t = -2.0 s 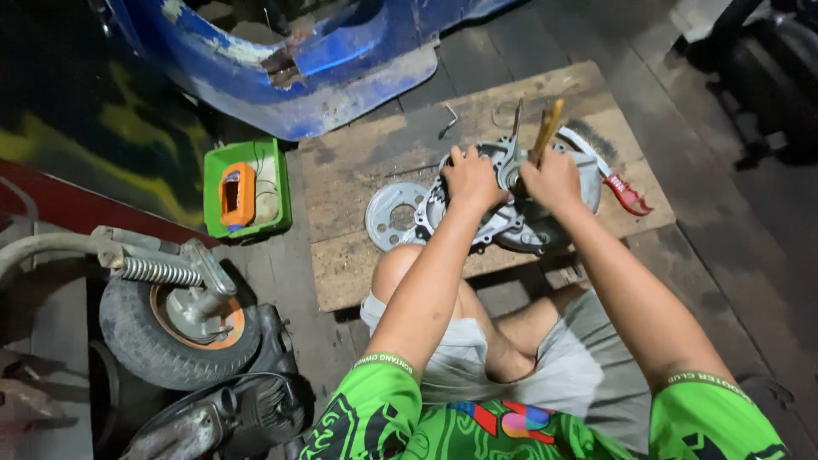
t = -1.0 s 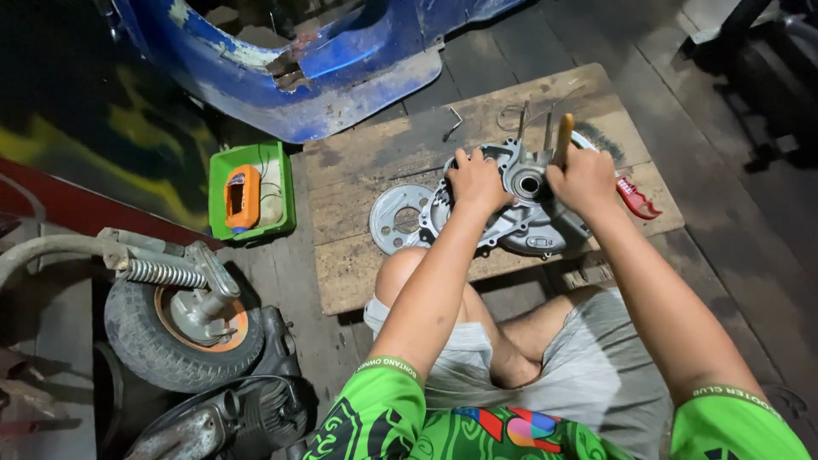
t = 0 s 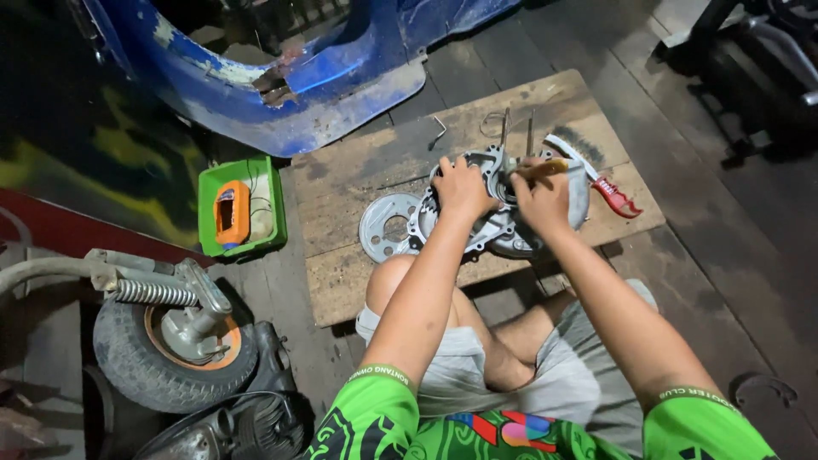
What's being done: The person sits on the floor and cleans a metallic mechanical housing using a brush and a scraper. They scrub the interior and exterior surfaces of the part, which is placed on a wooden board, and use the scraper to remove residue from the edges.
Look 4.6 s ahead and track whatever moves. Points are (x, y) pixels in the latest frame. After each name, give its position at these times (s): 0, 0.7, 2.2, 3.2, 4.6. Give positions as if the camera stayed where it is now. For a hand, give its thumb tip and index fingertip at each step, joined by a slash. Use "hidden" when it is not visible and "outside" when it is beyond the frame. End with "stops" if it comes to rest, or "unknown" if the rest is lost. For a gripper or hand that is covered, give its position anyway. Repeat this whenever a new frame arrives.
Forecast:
paintbrush with yellow wooden handle: (539, 169) (523, 152) (525, 160) (535, 171) (553, 142)
right hand: (515, 175)/(519, 170) (510, 177)/(522, 176) (517, 182)/(525, 182) (514, 182)/(515, 187) (525, 166)/(529, 172)

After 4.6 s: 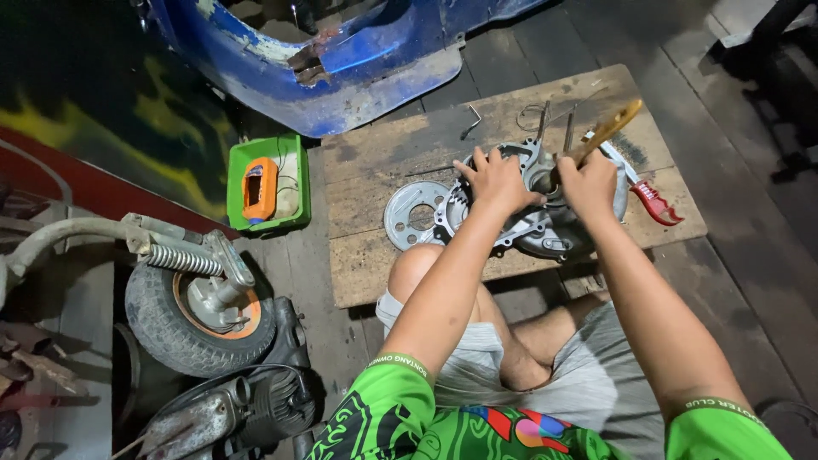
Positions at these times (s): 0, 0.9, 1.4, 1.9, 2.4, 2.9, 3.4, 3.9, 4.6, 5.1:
paintbrush with yellow wooden handle: (596, 141) (475, 115) (436, 158) (442, 176) stops
wire brush with red handle: (635, 179) (636, 180) (641, 184) (592, 208) (563, 188) (564, 183) (572, 196) (563, 189) (560, 188) (569, 201)
left hand: (544, 199)/(512, 163) (481, 153)/(459, 146) (445, 170)/(424, 171) (550, 164)/(541, 154) (532, 184)/(528, 166) (512, 182)/(507, 168) (509, 182)/(504, 169) (510, 179)/(503, 169) stops
right hand: (562, 164)/(565, 170) (639, 188)/(648, 188) (631, 195)/(648, 176) (589, 223)/(594, 199) (565, 220)/(569, 183) (559, 213)/(565, 181) (573, 224)/(579, 196) (573, 220)/(570, 189) (561, 228)/(565, 191) (573, 244)/(573, 205)

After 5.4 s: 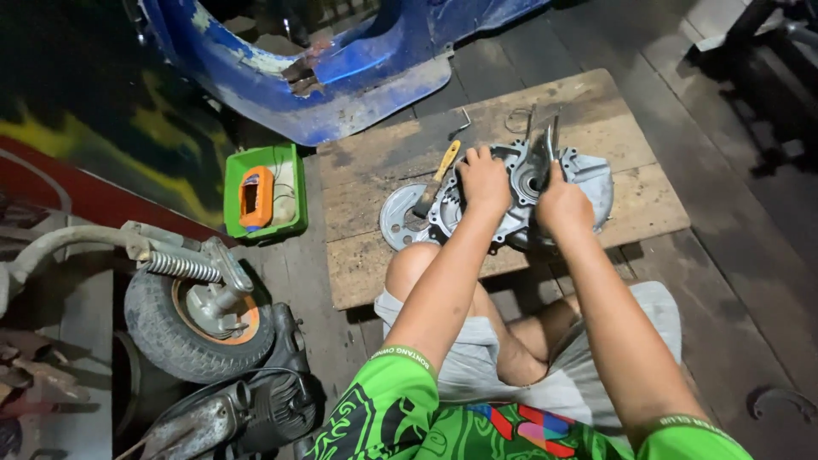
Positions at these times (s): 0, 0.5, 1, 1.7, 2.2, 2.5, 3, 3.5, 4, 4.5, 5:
wire brush with red handle: (552, 166) (551, 179) (580, 187) (545, 182) (545, 171) (545, 174) (548, 166) (542, 181) (546, 177) (562, 182) (563, 170)
left hand: (504, 177)/(495, 168) (499, 175)/(496, 170) (509, 181)/(502, 163) (501, 184)/(506, 177) (506, 176)/(503, 181) (506, 176)/(500, 186) (511, 170)/(504, 179) (507, 179)/(498, 184) (506, 179)/(500, 185) stops
right hand: (554, 193)/(556, 163) (558, 208)/(556, 177) (570, 195)/(582, 175) (540, 204)/(548, 181) (533, 183)/(553, 173) (536, 191)/(551, 179) (536, 184)/(557, 171) (536, 204)/(547, 184) (540, 193)/(550, 176) (577, 200)/(569, 180) (563, 194)/(568, 167)

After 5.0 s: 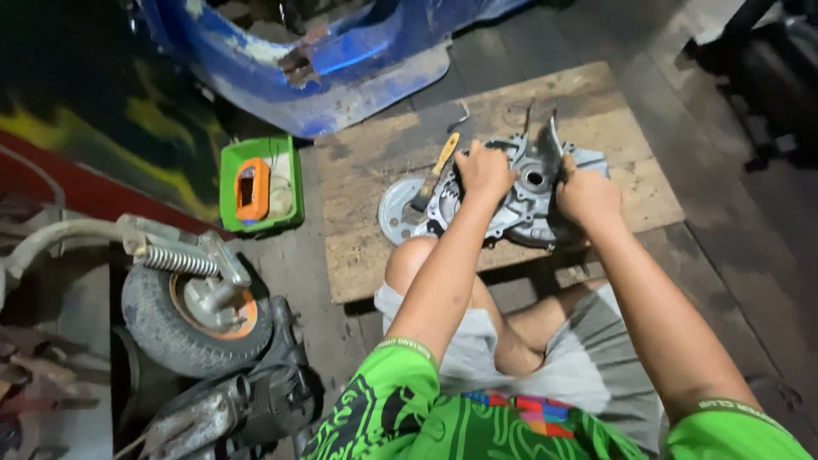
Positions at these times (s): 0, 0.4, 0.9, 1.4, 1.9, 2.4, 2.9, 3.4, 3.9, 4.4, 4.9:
wire brush with red handle: (561, 161) (566, 165) (562, 166) (561, 163) (554, 172) (550, 167) (539, 177) (537, 169) (553, 172) (595, 178) (595, 170)
right hand: (561, 185)/(567, 158) (571, 182)/(568, 163) (557, 194)/(570, 168) (559, 188)/(569, 164) (546, 198)/(560, 171) (538, 187)/(554, 164) (526, 192)/(549, 175) (518, 191)/(541, 167) (548, 187)/(556, 165) (587, 200)/(599, 169) (579, 195)/(598, 165)

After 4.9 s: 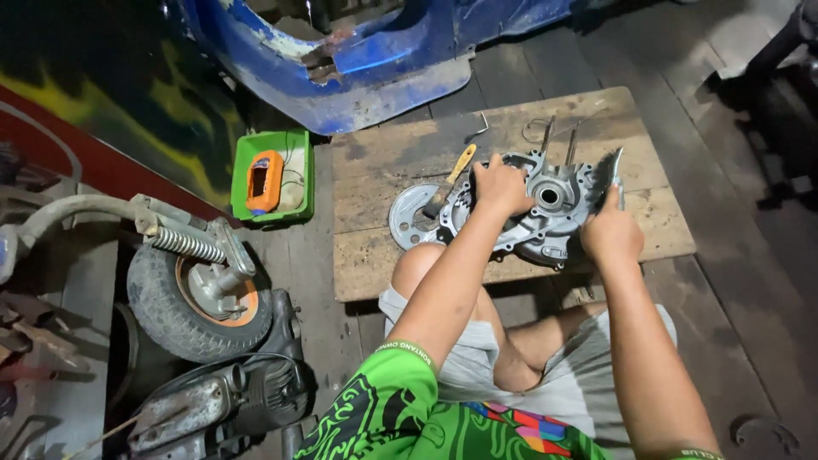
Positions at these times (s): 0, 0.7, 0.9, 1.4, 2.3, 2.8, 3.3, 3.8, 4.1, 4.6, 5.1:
wire brush with red handle: (611, 194) (598, 214) (612, 202) (605, 200) (608, 194) (614, 214) (559, 183) (551, 193) (547, 185) (562, 198) (592, 207)
left hand: (533, 199)/(521, 180) (538, 210)/(522, 179) (540, 209)/(525, 176) (539, 209)/(524, 178) (540, 209)/(523, 179) (538, 210)/(523, 182) (533, 203)/(523, 183) (523, 188)/(520, 187) (525, 184)/(518, 188) (518, 186)/(519, 188) (538, 198)/(520, 186)
right hand: (593, 218)/(615, 190) (581, 245)/(601, 213) (595, 224)/(615, 196) (588, 226)/(606, 196) (594, 217)/(614, 187) (603, 236)/(623, 208) (547, 199)/(566, 184) (534, 212)/(556, 197) (529, 202)/(556, 182) (554, 203)/(568, 188) (589, 227)/(600, 198)

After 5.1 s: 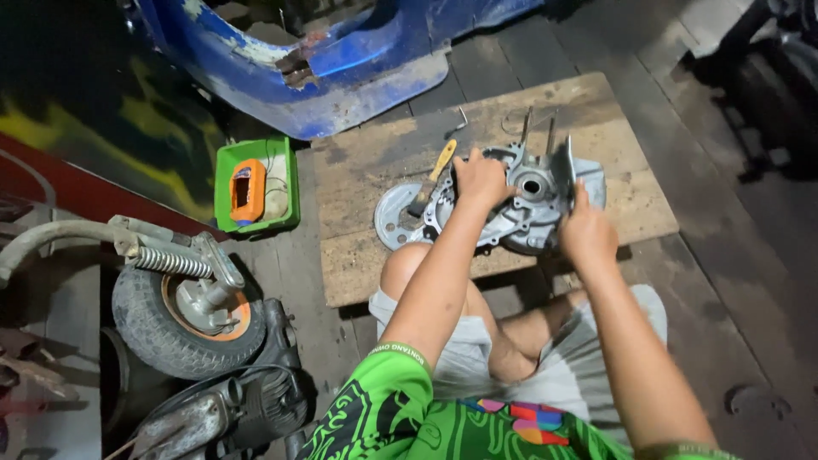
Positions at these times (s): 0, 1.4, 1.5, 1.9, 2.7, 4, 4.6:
wire brush with red handle: (573, 194) (549, 194) (554, 189) (541, 195) (546, 205) (549, 187) (548, 179)
right hand: (571, 214)/(580, 185) (549, 204)/(554, 199) (552, 204)/(559, 190) (540, 208)/(546, 195) (550, 223)/(551, 203) (548, 215)/(556, 184) (548, 201)/(556, 174)

